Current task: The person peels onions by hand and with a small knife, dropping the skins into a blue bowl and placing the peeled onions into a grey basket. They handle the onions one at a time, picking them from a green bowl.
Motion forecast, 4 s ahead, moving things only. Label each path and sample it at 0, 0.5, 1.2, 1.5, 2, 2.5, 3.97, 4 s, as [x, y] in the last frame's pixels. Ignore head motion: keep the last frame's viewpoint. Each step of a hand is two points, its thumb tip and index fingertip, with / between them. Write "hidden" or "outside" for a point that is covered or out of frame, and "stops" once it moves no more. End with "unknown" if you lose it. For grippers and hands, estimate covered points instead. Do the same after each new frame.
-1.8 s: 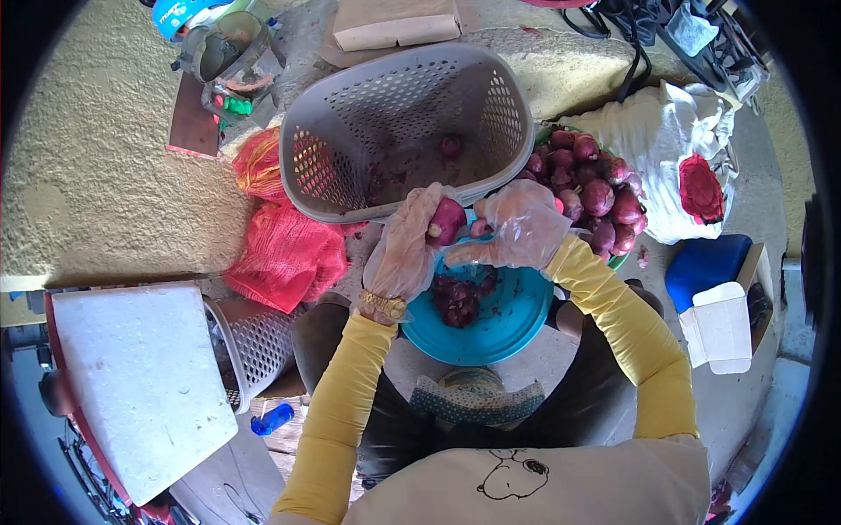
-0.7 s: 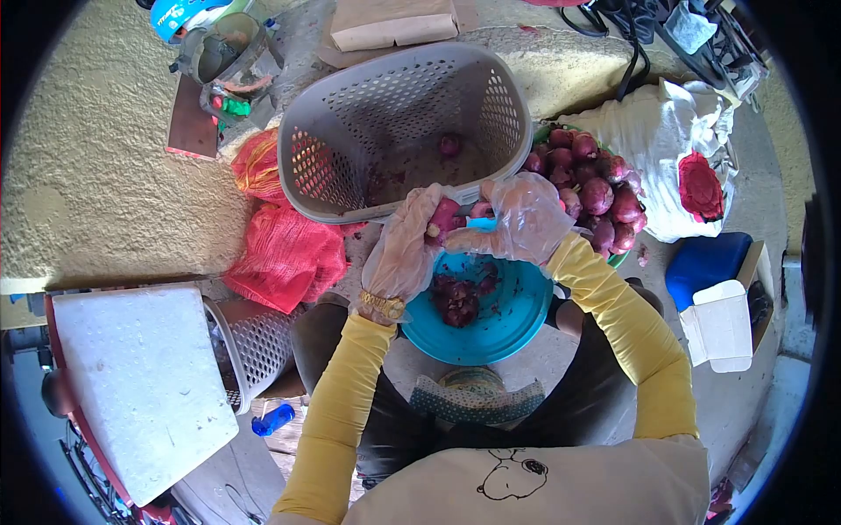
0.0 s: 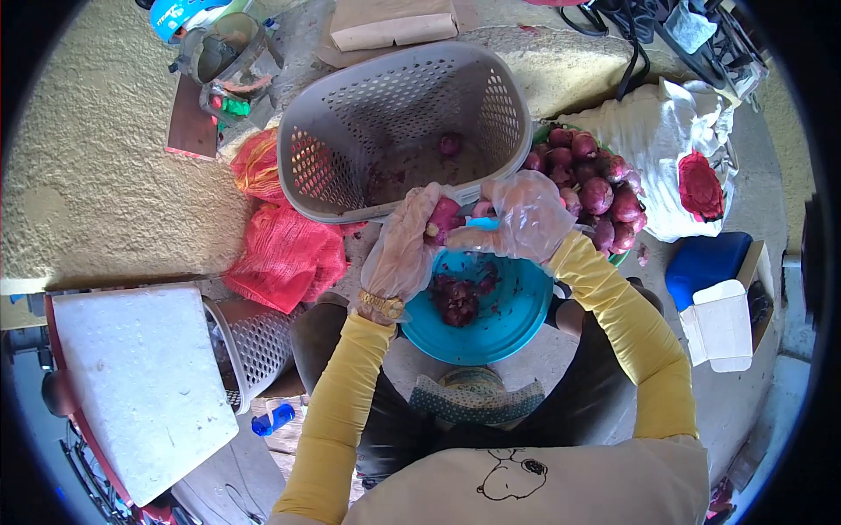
small knife with pink handle: [484, 209] [482, 213] [484, 226] [488, 209] stops
left hand: [433, 194]/[445, 204] [432, 193]/[447, 204] [428, 190]/[443, 199] [441, 207]/[447, 193] [442, 233]/[444, 186] [438, 242]/[447, 194] [441, 201]/[446, 190] [443, 203]/[447, 191]
right hand: [452, 247]/[487, 210] [457, 246]/[495, 213] [451, 260]/[478, 228] [459, 255]/[491, 207] [457, 252]/[490, 206] [454, 245]/[494, 208] [452, 236]/[476, 208] [451, 237]/[477, 209]

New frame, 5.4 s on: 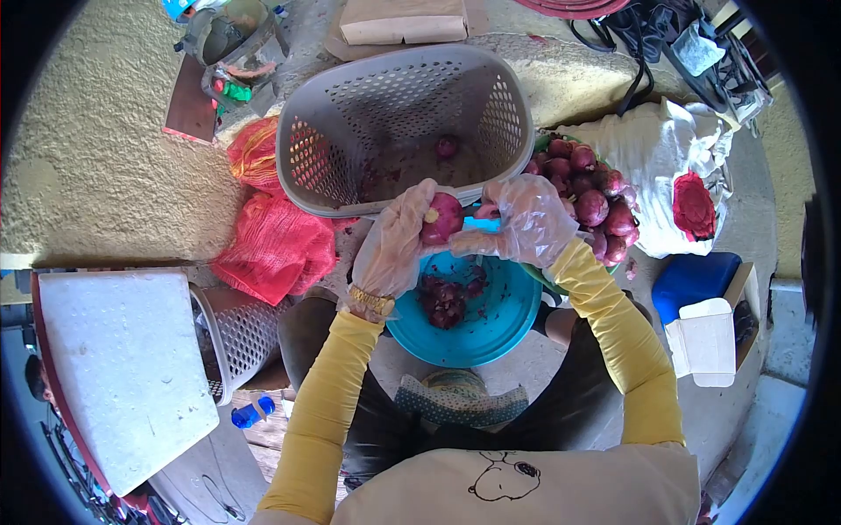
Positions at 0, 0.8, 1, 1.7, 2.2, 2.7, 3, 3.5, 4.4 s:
small knife with pink handle: [486, 210] [486, 218] [485, 226] [477, 258] [473, 264] [482, 223] [481, 224] [479, 238] [479, 223]
left hand: [425, 196]/[439, 190] [435, 222]/[434, 190] [426, 229]/[445, 189] [434, 225]/[430, 182] [419, 194]/[440, 199] [442, 228]/[446, 182] [443, 231]/[446, 185] [432, 202]/[446, 209] [447, 218]/[445, 201]
right hand: [459, 250]/[500, 213] [459, 236]/[478, 220] [458, 246]/[483, 232] [458, 294]/[483, 261] [465, 308]/[477, 261] [453, 266]/[486, 215] [452, 266]/[481, 218] [450, 266]/[477, 242] [448, 256]/[449, 200]

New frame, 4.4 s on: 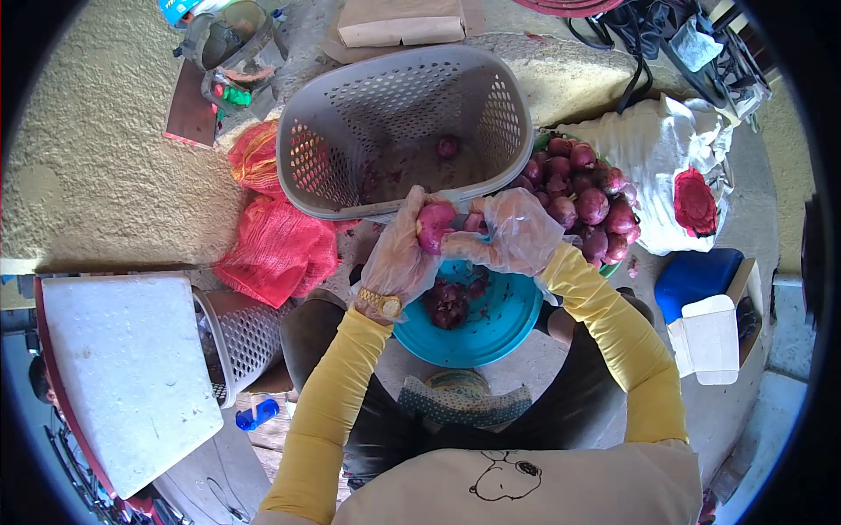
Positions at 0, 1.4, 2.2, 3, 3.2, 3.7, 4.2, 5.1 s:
red onion: [435, 226] [432, 223] [434, 223] [438, 225] [438, 225] [435, 220] [415, 218] [432, 215]
small knife with pink handle: [478, 223] [476, 236] [476, 241] [479, 221] [476, 234] [485, 218] [478, 223] [463, 209]
left hand: [446, 219]/[444, 202] [403, 188]/[431, 192] [430, 201]/[442, 202] [424, 201]/[441, 197] [436, 211]/[436, 194] [437, 207]/[443, 197] [397, 174]/[436, 184] [411, 183]/[438, 190]
right hand: [447, 257]/[448, 201] [446, 261]/[473, 239] [448, 268]/[471, 240] [451, 259]/[487, 223] [447, 267]/[484, 236] [457, 249]/[481, 227] [484, 230]/[467, 206] [430, 259]/[449, 207]

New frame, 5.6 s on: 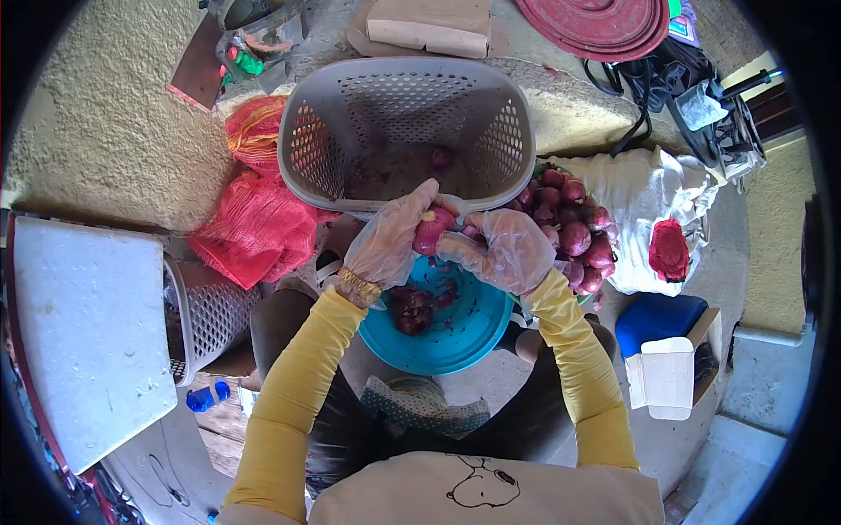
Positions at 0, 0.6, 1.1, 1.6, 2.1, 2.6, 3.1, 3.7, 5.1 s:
small knife with pink handle: [473, 232] [473, 232] [470, 239] [470, 233] [469, 240] [457, 276] [460, 259] [468, 233] [467, 233]
left hand: [430, 193]/[451, 212] [429, 197]/[445, 212] [438, 225]/[448, 185] [435, 227]/[448, 183] [432, 223]/[443, 193] [422, 200]/[435, 192] [425, 212]/[430, 182] [420, 236]/[427, 180] [414, 190]/[434, 201]
right hand: [440, 254]/[456, 226] [438, 270]/[444, 199] [439, 269]/[467, 244] [437, 267]/[450, 207] [439, 263]/[465, 245] [438, 304]/[458, 270] [434, 303]/[461, 259] [426, 270]/[436, 198] [426, 278]/[458, 237]

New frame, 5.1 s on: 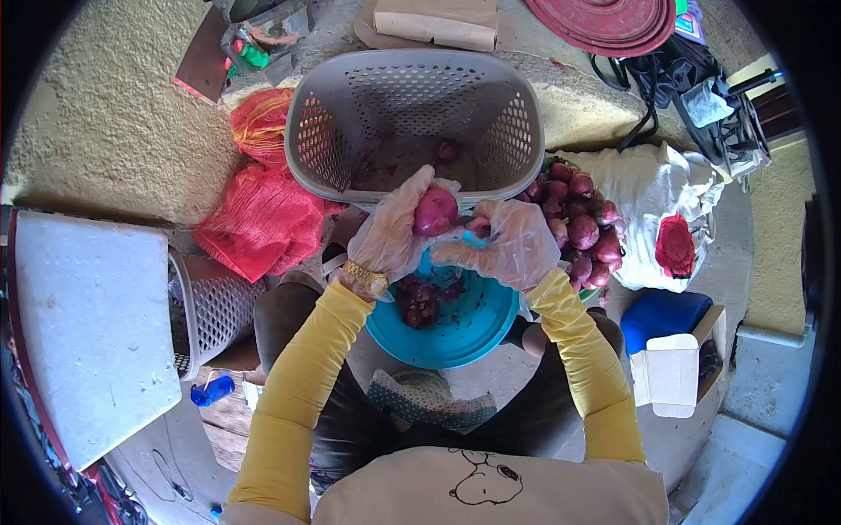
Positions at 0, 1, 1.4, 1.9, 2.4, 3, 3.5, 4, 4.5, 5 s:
red onion: [435, 211] [443, 217] [441, 217] [428, 208] [423, 192] [437, 198] [441, 201] [442, 203] [435, 197] [424, 193]
small knife with pink handle: [478, 224] [479, 232] [481, 222] [469, 247] [459, 271] [485, 210] [481, 210] [480, 214] [472, 239] [452, 279]
left hand: [424, 180]/[444, 192] [448, 212]/[447, 201] [431, 186]/[445, 198] [415, 173]/[442, 185] [409, 162]/[431, 165] [422, 171]/[446, 169] [431, 182]/[453, 177] [431, 180]/[454, 178] [424, 175]/[441, 172] [421, 176]/[423, 166]
right hand: [437, 269]/[468, 228] [440, 261]/[466, 227] [446, 244]/[467, 210] [441, 272]/[459, 252] [437, 299]/[460, 275] [445, 236]/[478, 213] [446, 234]/[478, 213] [449, 222]/[459, 206] [444, 255]/[464, 245] [436, 299]/[469, 285]

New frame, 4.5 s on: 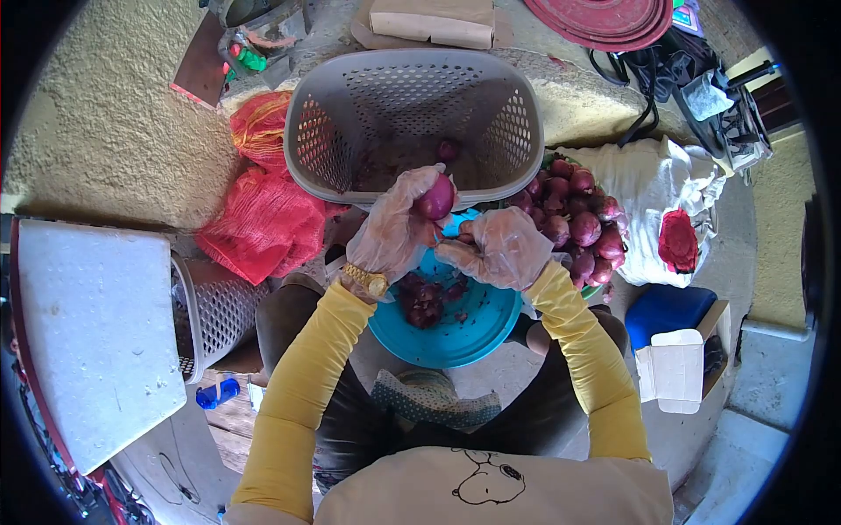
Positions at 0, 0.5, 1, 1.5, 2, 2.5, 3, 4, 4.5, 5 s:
small knife with pink handle: [472, 238] [454, 278] [467, 231] [476, 214] [470, 230] [459, 264] [483, 209] stops
left hand: [422, 175]/[440, 171] [419, 176]/[422, 165] [437, 205]/[429, 177] [432, 191]/[445, 184] [432, 191]/[445, 183] [420, 178]/[432, 172] [436, 194]/[445, 181] [433, 191]/[444, 182] [437, 235]/[455, 180] [436, 229]/[457, 180]
right hand: [444, 254]/[464, 244] [438, 298]/[471, 284] [437, 272]/[459, 241] [442, 239]/[471, 212] [441, 251]/[459, 235] [432, 293]/[464, 271] [447, 232]/[483, 211] [447, 229]/[474, 213] [449, 226]/[480, 210] [452, 221]/[485, 212]

